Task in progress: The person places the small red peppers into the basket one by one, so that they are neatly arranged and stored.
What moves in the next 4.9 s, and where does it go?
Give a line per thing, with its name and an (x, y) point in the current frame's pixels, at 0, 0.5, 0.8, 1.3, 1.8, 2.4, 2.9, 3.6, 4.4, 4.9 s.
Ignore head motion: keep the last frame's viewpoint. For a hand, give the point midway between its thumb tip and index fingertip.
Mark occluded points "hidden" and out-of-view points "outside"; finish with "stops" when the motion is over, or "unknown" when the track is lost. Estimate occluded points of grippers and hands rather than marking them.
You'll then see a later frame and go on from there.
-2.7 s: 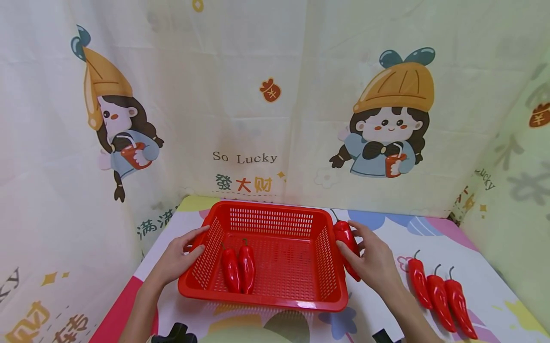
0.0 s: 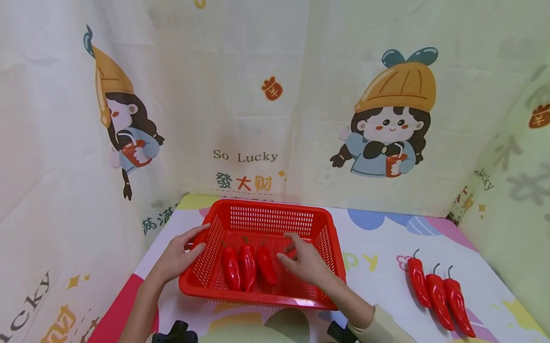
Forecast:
right hand: (278, 250) (277, 256) (277, 253) (283, 247) (294, 246) (311, 244) (326, 243) (345, 243) (360, 248) (375, 251)

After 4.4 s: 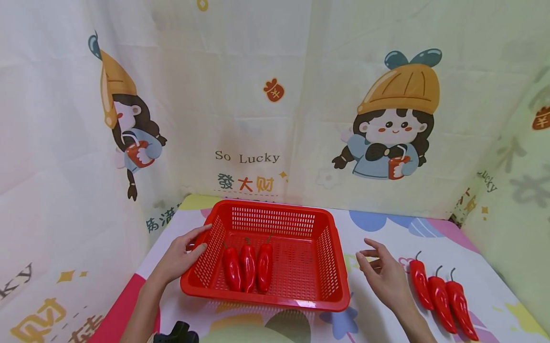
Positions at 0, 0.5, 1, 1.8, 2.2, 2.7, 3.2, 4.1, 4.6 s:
small red pepper: (419, 282) (419, 282) (419, 282) (419, 282) (417, 278) (415, 281) (412, 281) (404, 274) (401, 272)
right hand: (362, 250) (376, 252) (390, 257) (405, 263) (411, 267) (410, 277) (410, 281) (407, 278) (402, 273)

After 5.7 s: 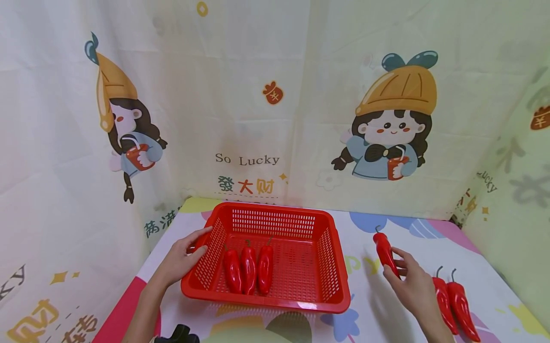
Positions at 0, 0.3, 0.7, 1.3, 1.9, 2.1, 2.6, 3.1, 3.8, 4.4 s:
small red pepper: (386, 255) (378, 251) (369, 246) (352, 237) (330, 236) (321, 240) (302, 249) (293, 254) (281, 273) (281, 272)
right hand: (391, 261) (383, 258) (374, 253) (357, 244) (332, 245) (323, 248) (302, 255) (294, 259) (281, 277) (279, 283)

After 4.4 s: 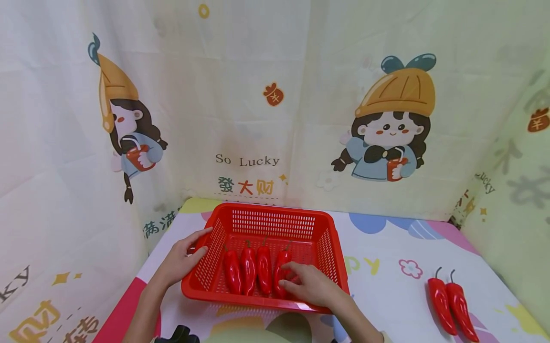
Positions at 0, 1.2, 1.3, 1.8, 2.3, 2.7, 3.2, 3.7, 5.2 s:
right hand: (279, 283) (309, 261) (313, 261) (343, 261) (370, 271) (387, 276) (398, 280) (407, 285) (436, 294)

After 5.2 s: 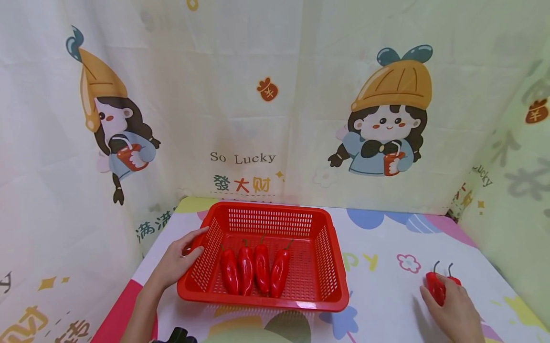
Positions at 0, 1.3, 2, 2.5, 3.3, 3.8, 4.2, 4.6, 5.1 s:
small red pepper: (437, 293) (427, 295) (416, 296) (415, 291) (395, 279) (381, 272) (373, 269) (362, 261) (346, 258)
right hand: (436, 288) (429, 294) (420, 298) (419, 289) (400, 269) (385, 264) (377, 258) (365, 252) (347, 245)

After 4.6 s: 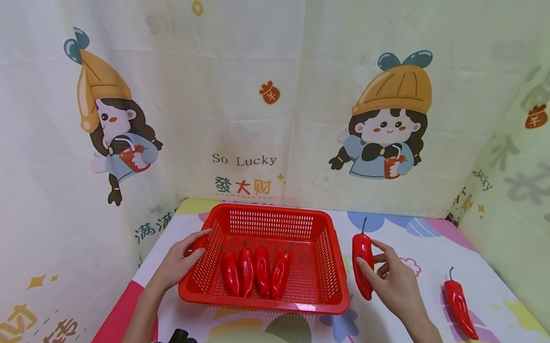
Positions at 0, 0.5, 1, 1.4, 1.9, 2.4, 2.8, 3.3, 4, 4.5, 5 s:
small red pepper: (363, 263) (347, 259) (329, 255) (314, 258) (301, 264) (294, 269) (293, 275) (288, 276) stops
right hand: (365, 254) (348, 247) (329, 247) (315, 249) (297, 256) (293, 261) (294, 269) (289, 274) (287, 270) (299, 266) (317, 267)

